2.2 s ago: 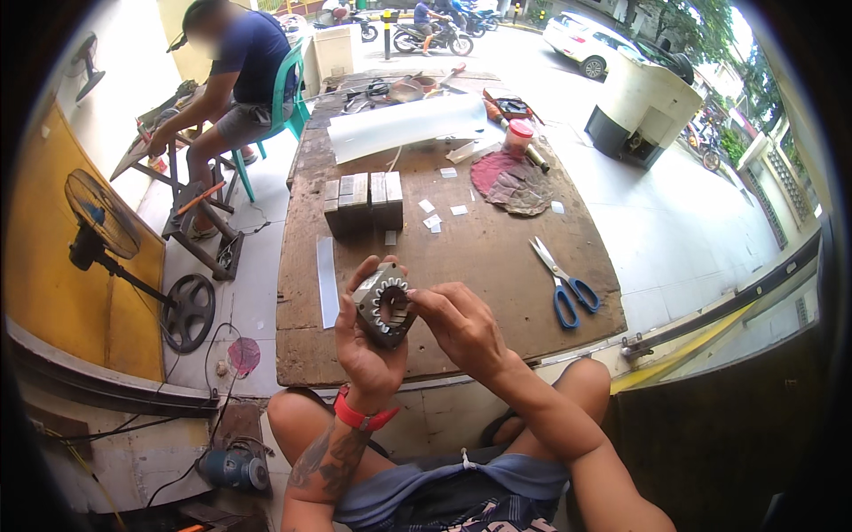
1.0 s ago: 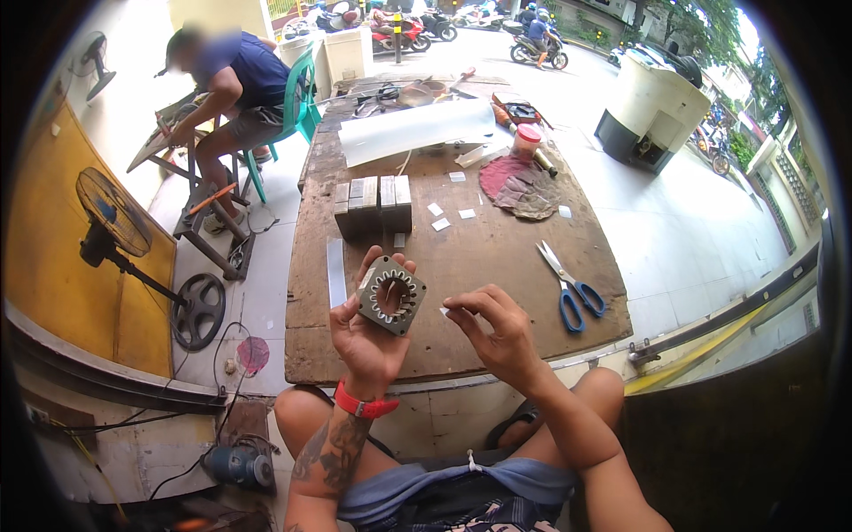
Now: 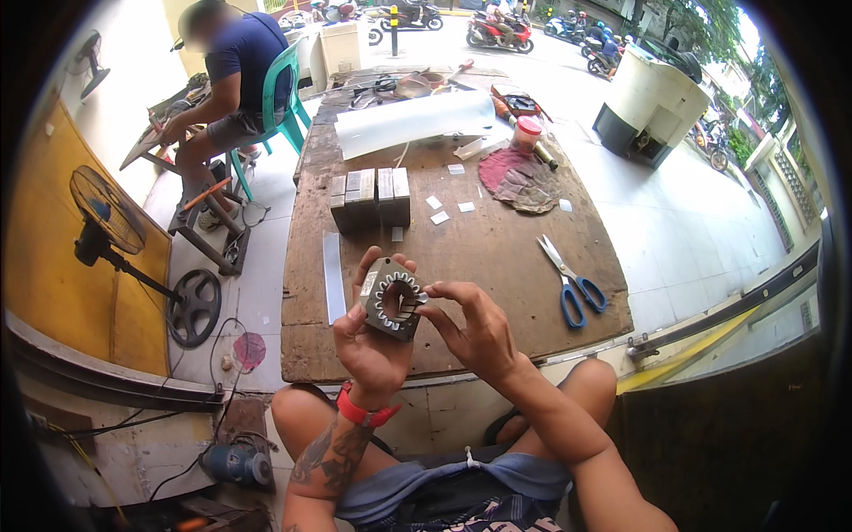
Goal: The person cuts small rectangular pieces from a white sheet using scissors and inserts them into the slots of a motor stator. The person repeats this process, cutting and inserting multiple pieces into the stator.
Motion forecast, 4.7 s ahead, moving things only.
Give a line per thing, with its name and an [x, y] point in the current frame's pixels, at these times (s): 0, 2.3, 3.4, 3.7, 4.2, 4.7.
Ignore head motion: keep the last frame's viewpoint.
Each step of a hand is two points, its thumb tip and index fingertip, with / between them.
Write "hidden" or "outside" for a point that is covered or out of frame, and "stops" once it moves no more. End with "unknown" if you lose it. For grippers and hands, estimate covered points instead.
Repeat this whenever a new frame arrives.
square metal stator with white slot liners: [394, 299] [390, 312] [344, 279] [349, 267] [372, 284] [386, 295]
small white insulation piece: [439, 217] [439, 217] [436, 220] [440, 278] [439, 282] [432, 290]
left hand: [351, 308]/[373, 250] [363, 304]/[372, 264] [304, 272]/[332, 244] [304, 266]/[336, 236] [317, 272]/[355, 247] [332, 281]/[366, 260]
right hand: [427, 316]/[419, 285] [428, 326]/[417, 312] [424, 236]/[431, 221] [444, 289]/[442, 279] [447, 286]/[442, 272] [439, 301]/[435, 279]

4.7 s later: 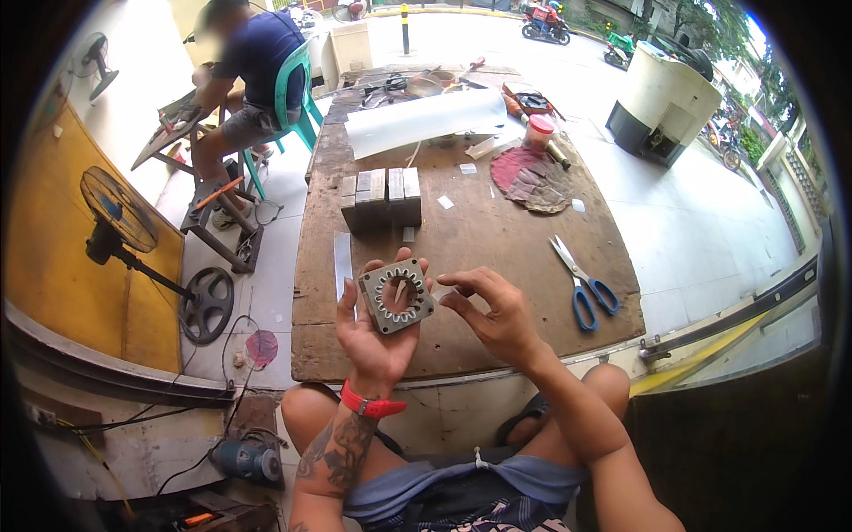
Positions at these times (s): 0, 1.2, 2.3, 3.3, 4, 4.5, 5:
square metal stator with white slot liners: [397, 295] [400, 302] [406, 304] [386, 291] [384, 287] [402, 290] [408, 308]
small white insulation piece: [445, 202] [445, 202] [445, 202] [445, 202] [452, 365] [442, 290] [433, 300]
left hand: [342, 281]/[377, 260] [356, 293]/[379, 265] [366, 291]/[387, 267] [331, 271]/[378, 248] [336, 280]/[380, 240] [357, 292]/[385, 244] [366, 311]/[394, 261]
right hand: [449, 302]/[446, 280] [442, 299]/[439, 277] [450, 315]/[432, 292] [463, 235]/[465, 227] [468, 383]/[455, 363] [449, 302]/[448, 281] [445, 316]/[439, 297]

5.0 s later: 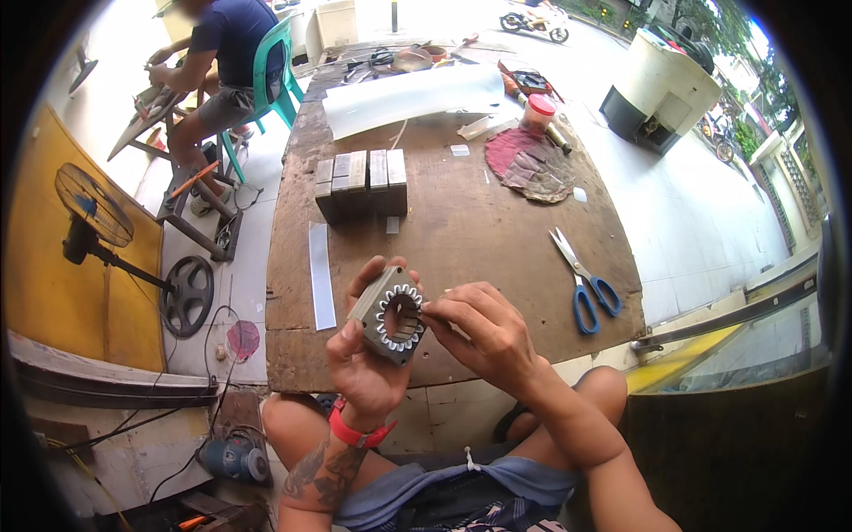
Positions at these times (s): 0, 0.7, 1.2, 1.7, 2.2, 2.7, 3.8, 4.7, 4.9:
square metal stator with white slot liners: [393, 317] [341, 294] [324, 277] [380, 306] [401, 317] [391, 314] [394, 332] [424, 312] [421, 308]
small white insulation piece: [393, 225] [393, 225] [410, 310] [447, 285] [432, 303] [426, 305] hidden hidden hidden
left hand: [344, 323]/[375, 260] [281, 296]/[321, 245] [272, 269]/[314, 225] [341, 276]/[376, 246] [362, 293]/[390, 261] [345, 295]/[381, 258] [332, 256]/[414, 294] [450, 338]/[423, 272] [449, 337]/[423, 277]
right hand: [435, 323]/[429, 303] [423, 303]/[417, 278] [418, 355]/[422, 323] [455, 293]/[451, 274] [441, 316]/[438, 297] [421, 332]/[421, 293] [410, 344]/[424, 302] [534, 166]/[541, 151] [525, 169]/[528, 161]

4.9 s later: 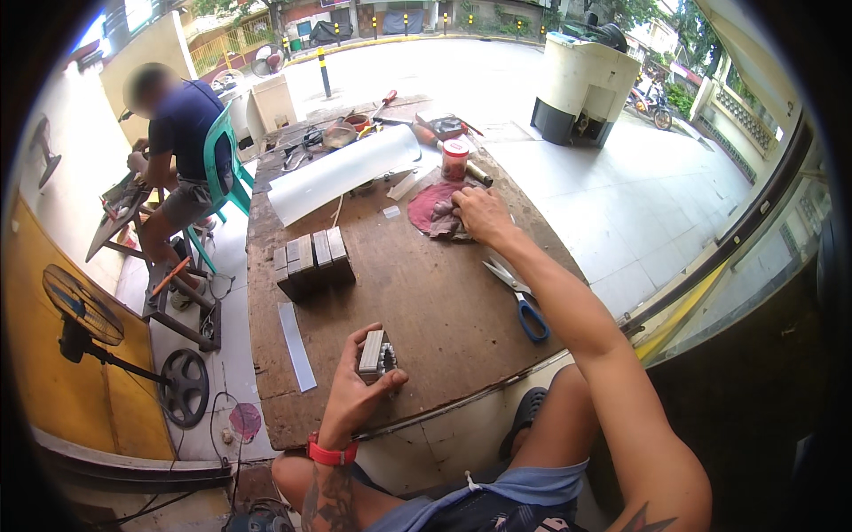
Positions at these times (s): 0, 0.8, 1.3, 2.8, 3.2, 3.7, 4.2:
square metal stator with white slot liners: [377, 355] [387, 353] [472, 203] [485, 195] stops
square metal stator with bare slots: [341, 254] [341, 254] [341, 254] [391, 336] [384, 314] [356, 293] [356, 293]
round red and gray rag: [442, 211] [433, 135] stops
left hand: [409, 374]/[380, 330] [422, 372]/[374, 318] [394, 352]/[342, 306] [413, 372]/[358, 306] [317, 343]/[286, 328] [311, 361]/[289, 354] [324, 334]/[322, 325]
right hand: [454, 211]/[456, 203] [383, 351]/[389, 323] [475, 182]/[463, 181] [432, 318]/[397, 301] [391, 310]/[385, 285] [381, 282]/[396, 258] [544, 319]/[545, 295]

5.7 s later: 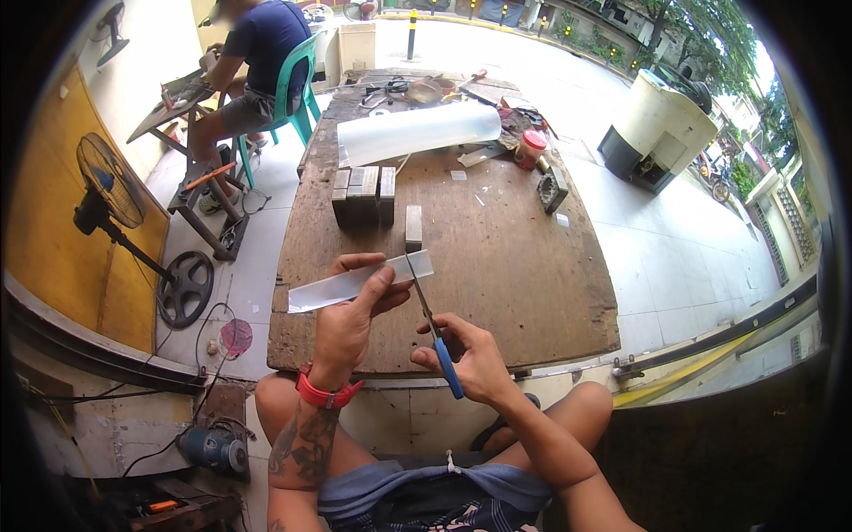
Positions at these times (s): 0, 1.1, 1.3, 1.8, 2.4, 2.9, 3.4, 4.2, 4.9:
white insulation strip: [361, 282] [369, 283] [368, 284] [351, 282] [377, 285] [371, 274] [385, 278] [389, 276] [371, 275]
left hand: [382, 272]/[377, 258] [383, 274]/[379, 260] [383, 274]/[380, 261] [364, 270]/[362, 256] [386, 277]/[386, 265] [372, 271]/[367, 256] [387, 276]/[383, 265] [384, 279]/[379, 263] [367, 273]/[361, 256]

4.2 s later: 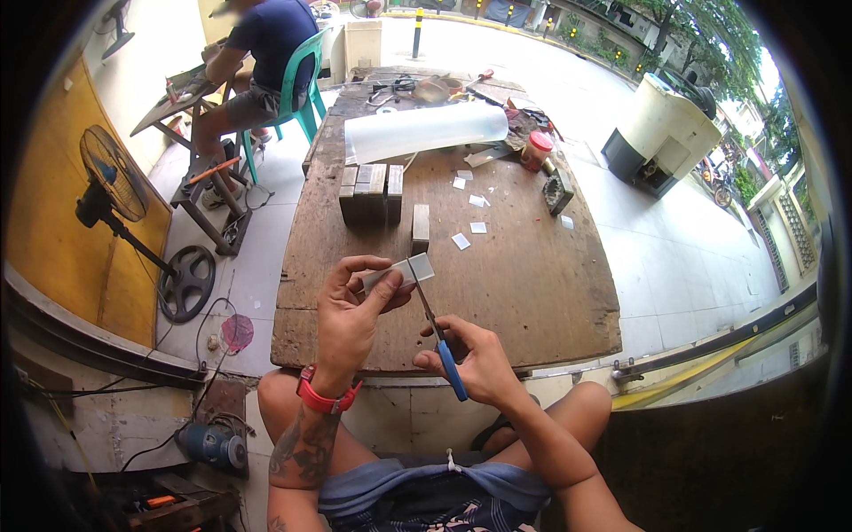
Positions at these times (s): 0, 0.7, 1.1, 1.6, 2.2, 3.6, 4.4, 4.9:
blue-handled scissors: [435, 330] [443, 331] [431, 330] [430, 330] [443, 319] [428, 337] [566, 284] [560, 284]
white insulation strip: [397, 274] [380, 273] [405, 271] [410, 271] [372, 266] [400, 285] [423, 300] [459, 293]
left hand: [391, 277]/[386, 261] [374, 271]/[368, 254] [392, 276]/[385, 261] [394, 276]/[389, 261] [379, 272]/[380, 257] [387, 282]/[370, 254] [417, 301]/[419, 282] [410, 271]/[400, 253]
right hand: [415, 359]/[429, 333] [421, 359]/[432, 338] [411, 359]/[423, 333] [411, 357]/[423, 334] [421, 345]/[434, 329] [413, 367]/[422, 347] [562, 292]/[571, 277] [459, 294]/[460, 290]

